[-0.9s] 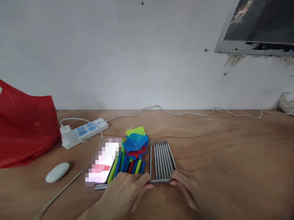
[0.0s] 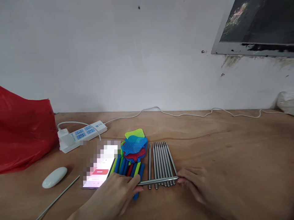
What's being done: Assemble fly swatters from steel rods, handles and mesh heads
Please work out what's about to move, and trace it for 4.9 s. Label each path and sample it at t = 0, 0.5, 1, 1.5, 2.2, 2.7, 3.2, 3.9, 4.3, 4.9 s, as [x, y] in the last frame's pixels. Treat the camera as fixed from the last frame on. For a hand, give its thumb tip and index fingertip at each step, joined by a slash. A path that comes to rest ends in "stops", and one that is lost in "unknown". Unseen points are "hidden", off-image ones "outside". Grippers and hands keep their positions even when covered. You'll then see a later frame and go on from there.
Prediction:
telescopic steel rod: [147, 182] [149, 184] [158, 172] [172, 162] [162, 161] [162, 158] [163, 161] [163, 163] [174, 156] [174, 152]
blue swatter handle: [140, 179] [140, 179] [140, 179] [143, 175] [142, 182] [142, 179] [143, 181] [148, 178] [181, 186] [182, 178]
blue mesh swatter head: [133, 144] [133, 144] [133, 144] [133, 144] [133, 144] [133, 144] [133, 144] [133, 144] [135, 144] [132, 151]
left hand: [141, 184]/[133, 196] [142, 188]/[137, 196] [148, 185]/[143, 192] [143, 181]/[137, 185] [140, 185]/[137, 191] [142, 183]/[139, 188] [141, 183]/[140, 185] [146, 184]/[142, 188] [135, 162]/[134, 147] [126, 162]/[132, 159]
right hand: [181, 177]/[179, 186] [173, 178]/[173, 185] [170, 160]/[167, 163] [177, 141]/[177, 149] [176, 144]/[177, 151] [175, 143]/[177, 151] [174, 146]/[173, 150] [167, 158]/[163, 162] [171, 147]/[171, 158] [172, 146]/[170, 156]

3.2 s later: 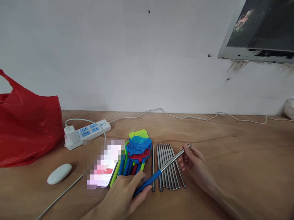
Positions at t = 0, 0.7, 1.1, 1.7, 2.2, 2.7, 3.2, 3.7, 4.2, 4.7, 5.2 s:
telescopic steel rod: [169, 163] [170, 165] [182, 159] [180, 154] [181, 155] [177, 159] [168, 185] [165, 188] [166, 178] [166, 174] [167, 175]
blue swatter handle: [149, 182] [154, 180] [189, 189] [190, 182] [192, 185] [195, 190] [204, 208] [202, 209] [201, 204] [200, 202] [200, 205]
blue mesh swatter head: [138, 145] [138, 145] [139, 144] [137, 152] [136, 152] [140, 155] [135, 154] [143, 157] [136, 151] [136, 150] [138, 151]
left hand: [147, 185]/[145, 187] [151, 185]/[147, 190] [140, 163]/[139, 147] [131, 162]/[136, 160] [132, 156]/[130, 155] [139, 158]/[134, 156] [141, 161]/[137, 160] [140, 158]/[143, 160] [138, 158]/[132, 149] [138, 158]/[127, 142] [141, 162]/[129, 141]
right hand: [182, 148]/[180, 153] [175, 160]/[169, 164] [179, 149]/[177, 160] [178, 148]/[176, 158] [179, 149]/[175, 159] [175, 151]/[172, 165] [165, 182]/[168, 203] [163, 186]/[167, 206] [164, 177]/[166, 193] [165, 173]/[166, 190] [165, 172]/[164, 189]

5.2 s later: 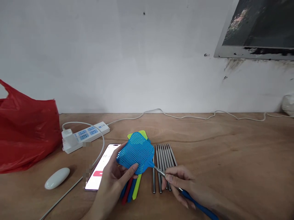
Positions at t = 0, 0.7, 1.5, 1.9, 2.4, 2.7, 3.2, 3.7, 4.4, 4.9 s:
telescopic steel rod: [165, 176] [167, 177] [182, 152] [179, 146] stops
blue swatter handle: [199, 206] [201, 206] [202, 184] [203, 192] stops
blue mesh swatter head: [136, 153] [137, 152] [170, 135] stops
lime green mesh swatter head: [142, 133] [142, 133] [142, 133] [142, 133] [137, 136] [141, 138] [153, 147] [153, 156] [163, 171] [163, 176]
blue mesh swatter head: [146, 144] [146, 144] [146, 144] [146, 144] [146, 144] [146, 144] [142, 140] [146, 140] [148, 144] [156, 144]
red mesh swatter head: [137, 153] [137, 153] [137, 153] [137, 153] [137, 153] [137, 153] [145, 160] [135, 146] stops
left hand: [140, 164]/[127, 143] [137, 161]/[125, 141] [140, 175]/[146, 178] [143, 173]/[145, 156] [150, 156]/[144, 144] [150, 158]/[147, 148] [150, 167]/[151, 153] [150, 166]/[157, 159] [154, 174]/[154, 153] [156, 183]/[157, 159]
right hand: [164, 173]/[163, 190] [165, 173]/[165, 190] [184, 153]/[178, 146] [178, 153]/[174, 151] [177, 160]/[172, 157] stops

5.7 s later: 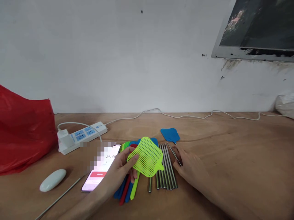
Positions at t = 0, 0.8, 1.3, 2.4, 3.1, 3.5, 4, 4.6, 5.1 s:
lime green mesh swatter head: [146, 157] [137, 152] [136, 151] [151, 135] [171, 127] [168, 127] [171, 128] [196, 135] [192, 135]
telescopic steel rod: [176, 158] [168, 160] [168, 159] [183, 157] [177, 176] [177, 177] [177, 176] [170, 162] [167, 161]
lime green swatter handle: [135, 186] [135, 186] [135, 186] [135, 186] [135, 190] [139, 188] [143, 191] [147, 186] [149, 179]
left hand: [142, 153]/[141, 154] [132, 152]/[132, 151] [132, 153]/[131, 149] [135, 153]/[138, 150] [139, 175]/[130, 188] [140, 183]/[131, 193] [135, 200]/[132, 202] [141, 193]/[140, 196] [145, 185]/[146, 188]
right hand: [178, 160]/[172, 146] [173, 163]/[163, 156] [172, 163]/[163, 157] [175, 154]/[170, 154] [172, 154]/[171, 159] [171, 155]/[169, 161] [173, 151]/[170, 156] [182, 144]/[179, 147] [174, 152]/[170, 155]

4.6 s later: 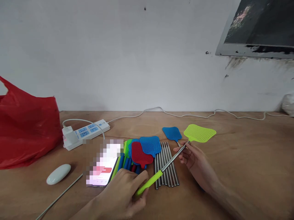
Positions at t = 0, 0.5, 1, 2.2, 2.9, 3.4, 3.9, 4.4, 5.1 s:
lime green mesh swatter head: [199, 133] [195, 134] [187, 122] [170, 136] stops
telescopic steel rod: [172, 159] [170, 158] [182, 156] stops
lime green swatter handle: [150, 182] [151, 176] [178, 188] [202, 194] stops
telescopic steel rod: [174, 167] [174, 167] [174, 167] [176, 166] [181, 172] [180, 157] [187, 161] [181, 161] [160, 168]
left hand: [143, 189]/[142, 192] [147, 182]/[148, 184] [149, 183]/[147, 188] [145, 173]/[149, 172] [145, 175]/[151, 168] [145, 173]/[150, 164] [145, 173]/[150, 167] [144, 170]/[149, 170] [146, 174]/[144, 183]
right hand: [185, 142]/[181, 145] [177, 150]/[172, 153] [180, 144]/[177, 149] [175, 155]/[171, 150] [180, 170]/[174, 163] [179, 162]/[174, 159] [176, 145]/[176, 155] [179, 145]/[177, 150] [168, 163]/[171, 168]

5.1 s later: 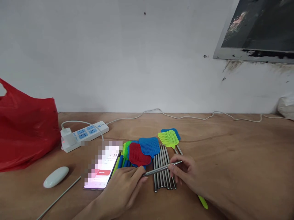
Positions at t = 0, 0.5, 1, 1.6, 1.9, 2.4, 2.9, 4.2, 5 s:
telescopic steel rod: [158, 170] [156, 180] [151, 178] [159, 186] [154, 186] [144, 186] [148, 187] [153, 184] [190, 168]
left hand: [145, 176]/[143, 186] [147, 185]/[146, 190] [144, 183]/[143, 190] [154, 188]/[148, 199] [148, 189]/[142, 202] [135, 188]/[129, 202] [145, 187]/[142, 195] [147, 190]/[144, 200] [153, 173]/[152, 153]
right hand: [167, 165]/[170, 171] [163, 171]/[178, 184] [173, 164]/[177, 183] [173, 178]/[185, 196] [172, 176]/[181, 194] [188, 168]/[194, 183] [175, 176]/[178, 192] [173, 172]/[175, 183] [180, 144]/[178, 155]

